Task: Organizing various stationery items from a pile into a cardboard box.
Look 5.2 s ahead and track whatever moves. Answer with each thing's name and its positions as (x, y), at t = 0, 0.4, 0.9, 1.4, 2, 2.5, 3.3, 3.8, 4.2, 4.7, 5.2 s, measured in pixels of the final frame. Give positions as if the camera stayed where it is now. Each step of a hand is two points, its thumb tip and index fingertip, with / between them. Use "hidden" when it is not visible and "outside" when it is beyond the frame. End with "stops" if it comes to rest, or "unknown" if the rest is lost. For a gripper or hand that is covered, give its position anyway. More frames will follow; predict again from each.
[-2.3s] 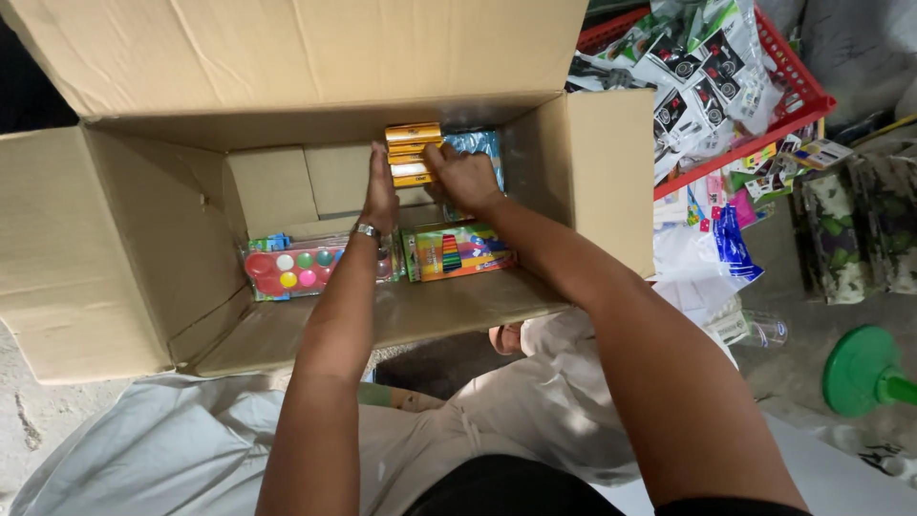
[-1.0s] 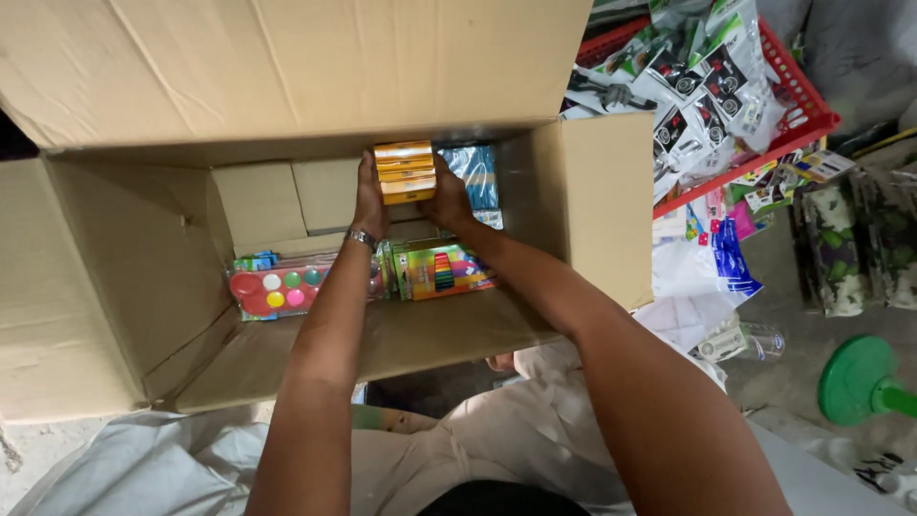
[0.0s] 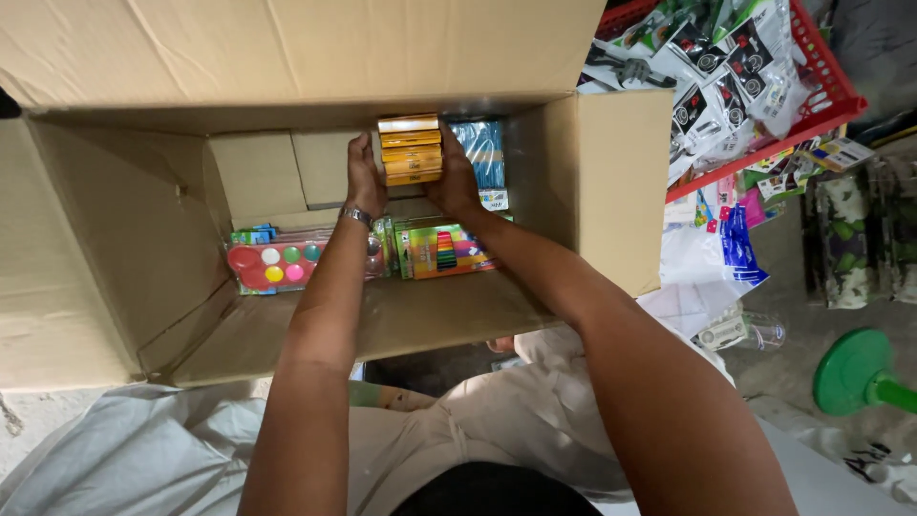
stack of yellow boxes: (410, 149) (397, 157) (398, 176) (393, 178) (348, 186) (227, 188) (211, 212) (238, 201) stops
left hand: (365, 138)/(383, 126) (365, 184)/(364, 134) (375, 185)/(378, 144) (365, 181)/(373, 150) (300, 194)/(302, 164) (73, 397)/(66, 331) (92, 431)/(70, 363) (159, 443)/(124, 374) (227, 382)/(214, 364) (234, 313)/(252, 263) (565, 319)/(569, 302)
right hand: (419, 172)/(436, 117) (420, 186)/(416, 129) (424, 202)/(409, 136) (414, 205)/(394, 146) (385, 212)/(361, 145) (273, 208)/(243, 142) (259, 234)/(214, 172) (282, 242)/(270, 155) (325, 242)/(311, 171) (569, 277)/(576, 218) (649, 416)/(648, 405)

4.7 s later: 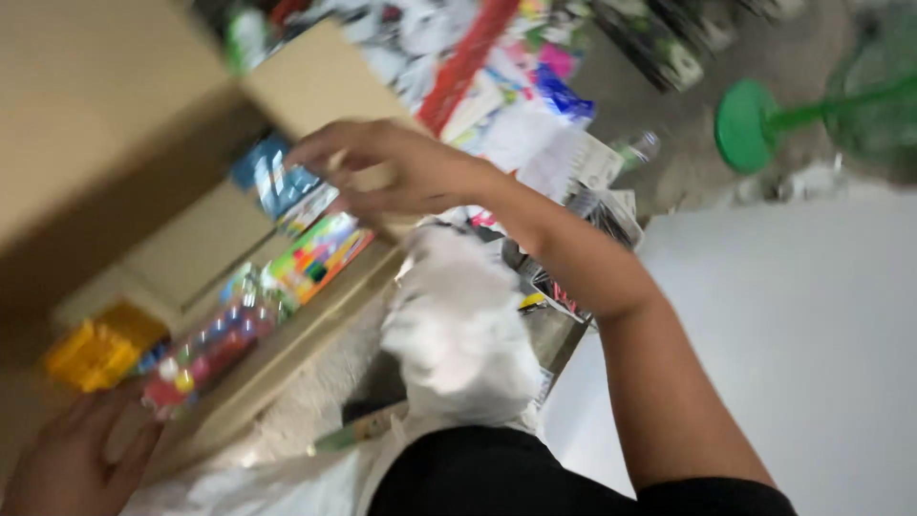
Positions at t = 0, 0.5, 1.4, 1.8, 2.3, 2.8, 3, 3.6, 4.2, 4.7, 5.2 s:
blue watercolor palette: hidden hidden hidden hidden (491, 145) (550, 95) (456, 71) (415, 116) (246, 203) (229, 313) (234, 313)
left hand: (162, 427)/(146, 381) (383, 238)/(381, 223) (447, 232)/(450, 206) (520, 145)/(524, 129) (492, 95)/(493, 86) (536, 129)/(530, 108) (532, 131)/(522, 103) (480, 161)/(476, 129) (173, 276)/(155, 236) (147, 348)/(145, 308) (163, 337)/(142, 299)
right hand: (347, 207)/(307, 159) (597, 248)/(592, 241) (472, 184)/(462, 181) (471, 135)/(475, 129) (511, 128)/(509, 143) (638, 73)/(632, 92) (612, 27)/(610, 1) (552, 64)/(544, 58) (249, 183)/(205, 150) (213, 271)/(176, 265) (244, 271)/(198, 255)

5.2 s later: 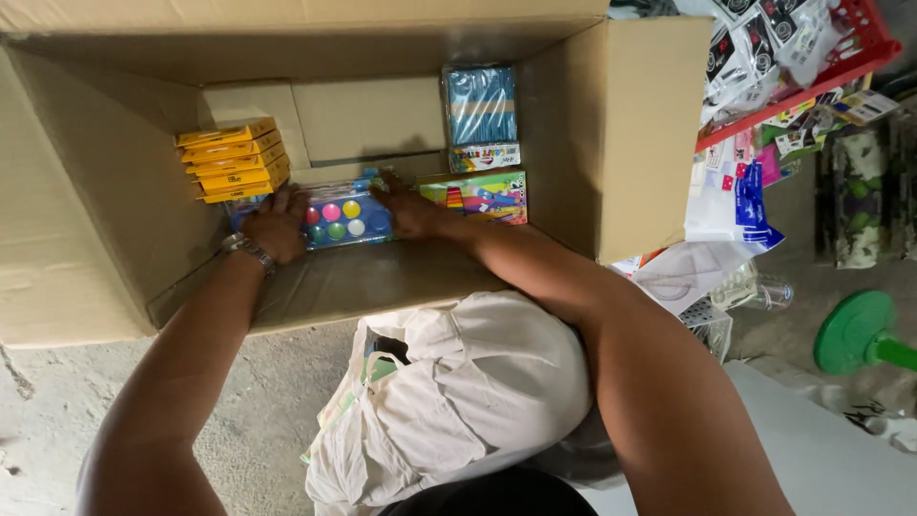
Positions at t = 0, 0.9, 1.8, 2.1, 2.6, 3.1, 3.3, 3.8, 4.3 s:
blue watercolor palette: (330, 219) (297, 273) stops
pink watercolor palette: hidden hidden hidden hidden (672, 232) (682, 251) (731, 299) (851, 395) outside
white carded package: (699, 220) (699, 220) (699, 220) (666, 220) (668, 218) (691, 223) (749, 253) (830, 354) hidden
left hand: (298, 239)/(303, 192) (898, 435)/outside (854, 316)/(864, 303) (852, 319)/(861, 307) (871, 341)/(883, 333) (909, 316)/(912, 302) outside (823, 299)/(839, 291) (853, 400)/(885, 350)
right hand: (394, 224)/(368, 184) (754, 242)/(750, 223) (639, 218)/(656, 203) (640, 218)/(651, 216) (665, 203)/(667, 194) (675, 227)/(672, 222) (725, 278)/(718, 275) (875, 348)/(849, 342) outside

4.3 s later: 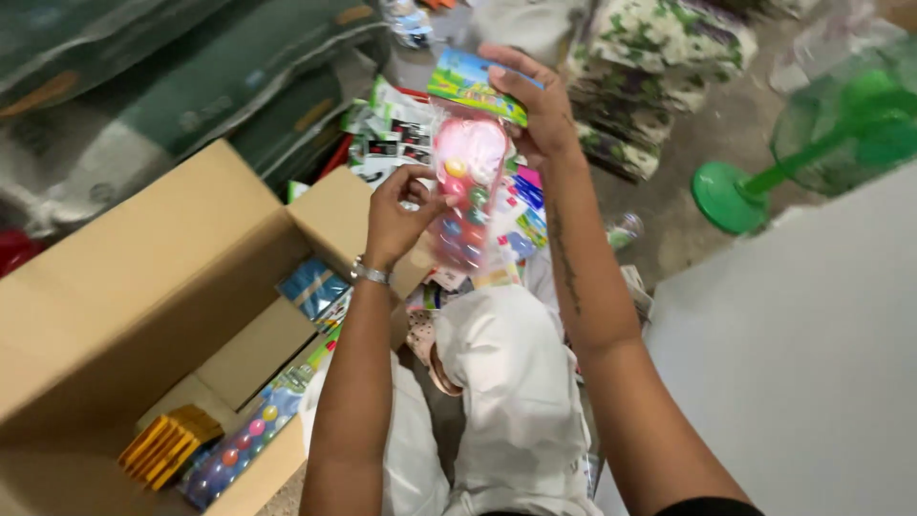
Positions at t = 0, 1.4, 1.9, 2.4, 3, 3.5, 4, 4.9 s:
pink watercolor palette: (464, 186) (206, 454) (231, 450) (232, 452) (225, 445) (235, 448) stops
blue watercolor palette: (496, 233) (496, 233) (496, 233) (496, 233) (496, 233) (496, 233) (496, 233) (503, 273)
left hand: (452, 198)/(437, 173) (208, 508)/(210, 495) outside outside outside (192, 501)/(203, 509) unknown
right hand: (496, 77)/(485, 65) (246, 421)/(207, 420) (256, 439)/(225, 441) (270, 422)/(230, 432) (282, 423)/(230, 413) (240, 357)/(198, 341) (472, 207)/(470, 197) (511, 262)/(508, 274)

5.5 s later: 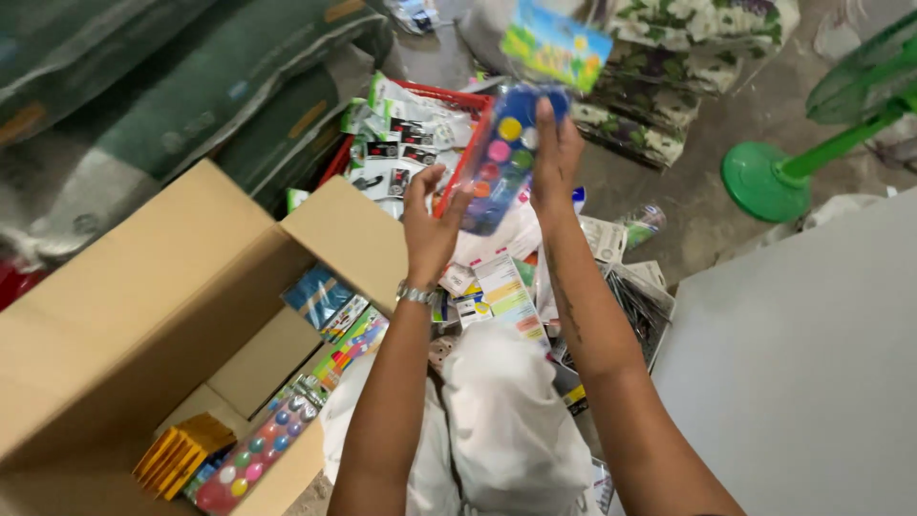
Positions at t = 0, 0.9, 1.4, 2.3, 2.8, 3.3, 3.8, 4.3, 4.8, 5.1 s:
blue watercolor palette: (509, 158) (442, 170) (413, 207) (219, 457) (252, 456) (271, 447) (267, 401) stops
left hand: (460, 186)/(442, 174) (432, 185)/(411, 171) (404, 211)/(382, 194) outside outside outside outside/(207, 509) (287, 308)/(290, 303) (469, 185)/(470, 179) (393, 179)/(396, 176)
right hand: (543, 108)/(534, 121) (477, 104)/(510, 69) (468, 139)/(467, 133) (268, 392)/(252, 376) (299, 403)/(284, 383) (337, 396)/(300, 367) (299, 341)/(274, 320) (475, 166)/(471, 163) (467, 269)/(461, 268) (449, 285)/(444, 281)

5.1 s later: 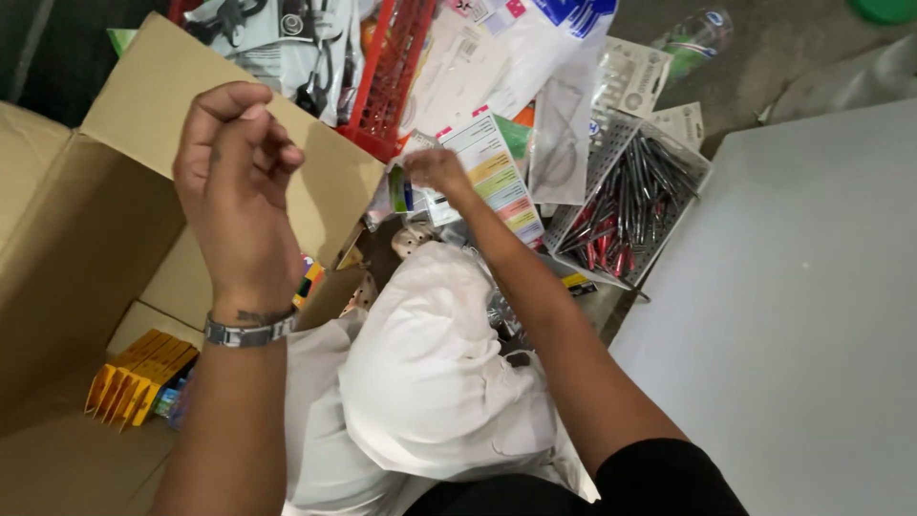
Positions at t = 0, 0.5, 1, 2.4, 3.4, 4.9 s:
orange sticky note pack: hidden (399, 188) (439, 199) (303, 121) (291, 125) (291, 374)
pink multicolor sticky note pack: hidden hidden (395, 195) (395, 195) (401, 194) (361, 323)
pastel striped index tab pack: (494, 175) (494, 175) (530, 170) (516, 158) stops
small green pack of neon flags: hidden hidden hidden (433, 175) (517, 166) (517, 166)
left hand: (254, 112)/(260, 99) (271, 104)/(282, 92) (279, 102)/(287, 90) (315, 95)/(307, 106) (285, 79)/(279, 90) (317, 140)/(337, 132)
right hand: (414, 166)/(407, 158) (398, 220)/(388, 197) (471, 215)/(472, 174) (426, 197)/(434, 164) (435, 191)/(446, 169) (401, 121)/(425, 151)

